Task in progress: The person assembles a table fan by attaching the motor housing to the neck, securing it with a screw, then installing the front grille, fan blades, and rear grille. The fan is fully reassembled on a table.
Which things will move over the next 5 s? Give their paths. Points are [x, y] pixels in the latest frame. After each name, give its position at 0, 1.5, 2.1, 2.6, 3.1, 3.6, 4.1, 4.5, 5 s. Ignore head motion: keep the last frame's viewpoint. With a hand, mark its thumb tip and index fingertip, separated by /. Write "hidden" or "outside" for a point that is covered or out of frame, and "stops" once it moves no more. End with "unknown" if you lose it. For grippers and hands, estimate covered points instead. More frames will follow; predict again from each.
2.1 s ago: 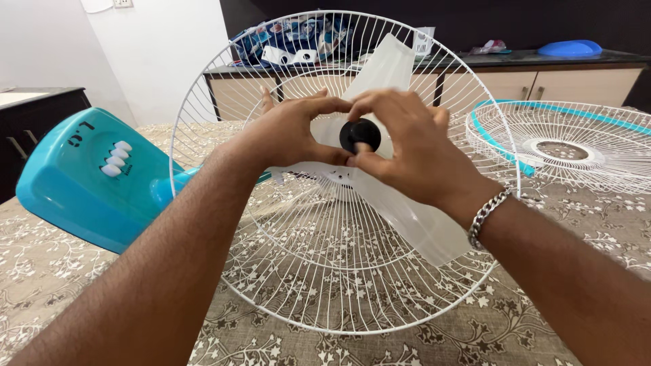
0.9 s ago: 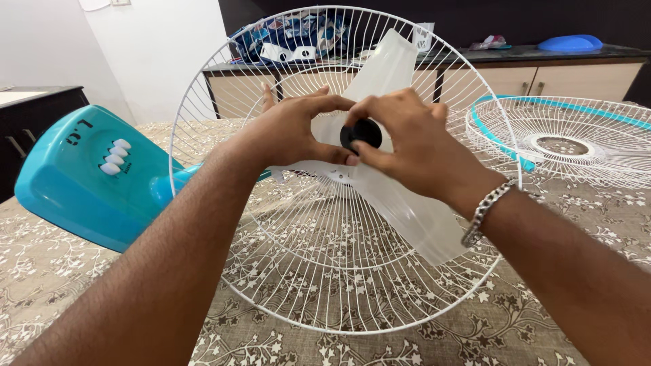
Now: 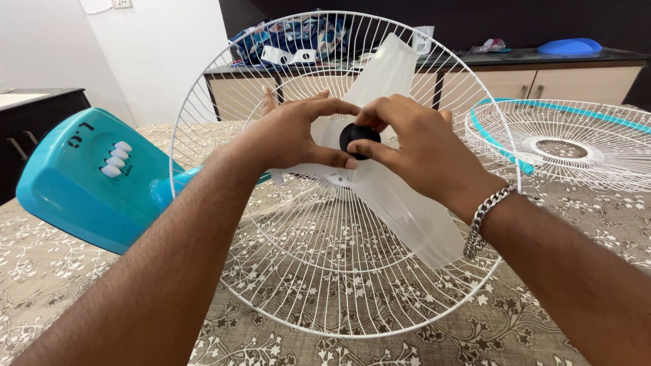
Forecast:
teal table fan with wire guard and blades: [331, 175] [335, 169] [318, 152] [318, 168] [319, 174] [309, 172] [311, 165] stops
black blade cap: [360, 140] [368, 157] [346, 140] [345, 160] [347, 168] [332, 164] [337, 158] stops
teal plastic rim ring: [559, 131] [559, 131] [559, 131] [559, 131] [559, 131] [559, 131] [559, 131] [559, 131] [544, 129]
left hand: [351, 171]/[350, 111] [200, 51]/[168, 14] [183, 62]/[209, 80] [181, 79]/[208, 97] [191, 150]/[191, 146] [182, 182]/[178, 144] [179, 179]/[182, 150] [104, 175]/[124, 174] [97, 147]/[106, 147]
right hand: [357, 152]/[367, 128] [480, 115]/[461, 135] [492, 109]/[463, 124] [517, 111]/[464, 138] [515, 151]/[486, 151] [485, 137]/[478, 121] [493, 129]/[460, 138] [532, 143]/[549, 153] [506, 150]/[522, 158]

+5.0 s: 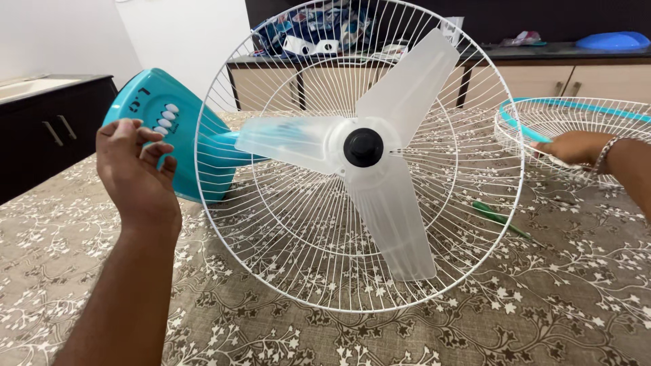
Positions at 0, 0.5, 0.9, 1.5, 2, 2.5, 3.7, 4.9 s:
white wire grille with open center: [585, 137] [585, 137] [585, 137] [585, 137] [585, 137] [581, 137] [480, 8] [394, 36]
teal plastic rim ring: [575, 122] outside outside outside outside outside stops
white plastic lock nut: [564, 158] [564, 158] [564, 158] [564, 158] [564, 158] [564, 158] [447, 19] [467, 111]
left hand: [125, 126]/[132, 127] [117, 127]/[123, 128] [123, 124]/[128, 127] [113, 122]/[120, 124] [110, 123]/[117, 126] [114, 123]/[120, 127] [117, 100]/[116, 106] [240, 88]/[227, 43]
right hand: [530, 144]/[547, 153] [637, 138]/[644, 144] outside unknown

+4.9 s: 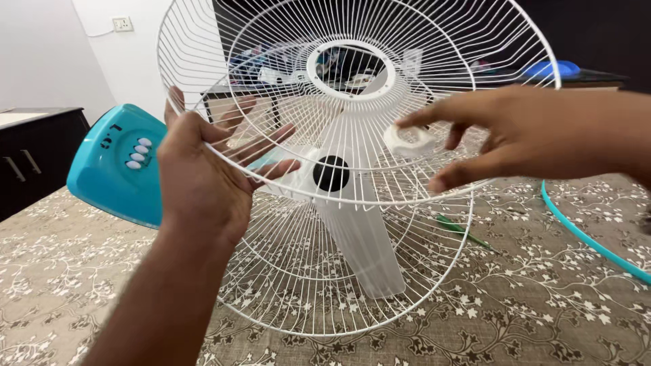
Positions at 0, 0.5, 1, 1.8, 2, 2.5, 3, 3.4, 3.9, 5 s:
white wire grille with open center: [352, 76] [349, 89] [324, 72] outside outside [431, 25] [322, 119] [332, 135] [328, 163] [322, 164]
white plastic lock nut: [410, 139] [406, 154] hidden hidden hidden hidden hidden hidden hidden hidden
left hand: [217, 123]/[206, 83] [234, 163]/[186, 113] [215, 167]/[179, 117] [182, 78]/outside [190, 29]/outside [223, 51]/[212, 25] [133, 112]/[163, 105] [156, 100]/[146, 86] [178, 132]/[162, 119] [196, 158]/[155, 136]
right hand: [439, 181]/[420, 124] [399, 171]/[400, 135] [563, 112]/[587, 89] [618, 8]/[519, 53] outside [640, 25]/[572, 24] [478, 148]/[456, 107] [462, 145]/[474, 111] [464, 161]/[485, 134] [432, 194]/[464, 146]

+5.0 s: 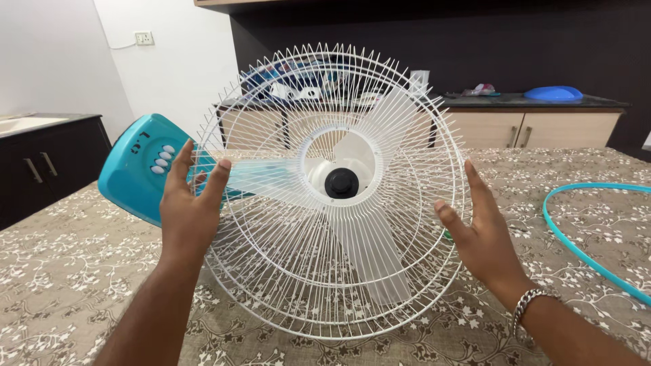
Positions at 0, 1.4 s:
left hand: [226, 163]/[188, 143] [251, 134]/[253, 112]
right hand: [440, 204]/[471, 162] [434, 144]/[435, 83]

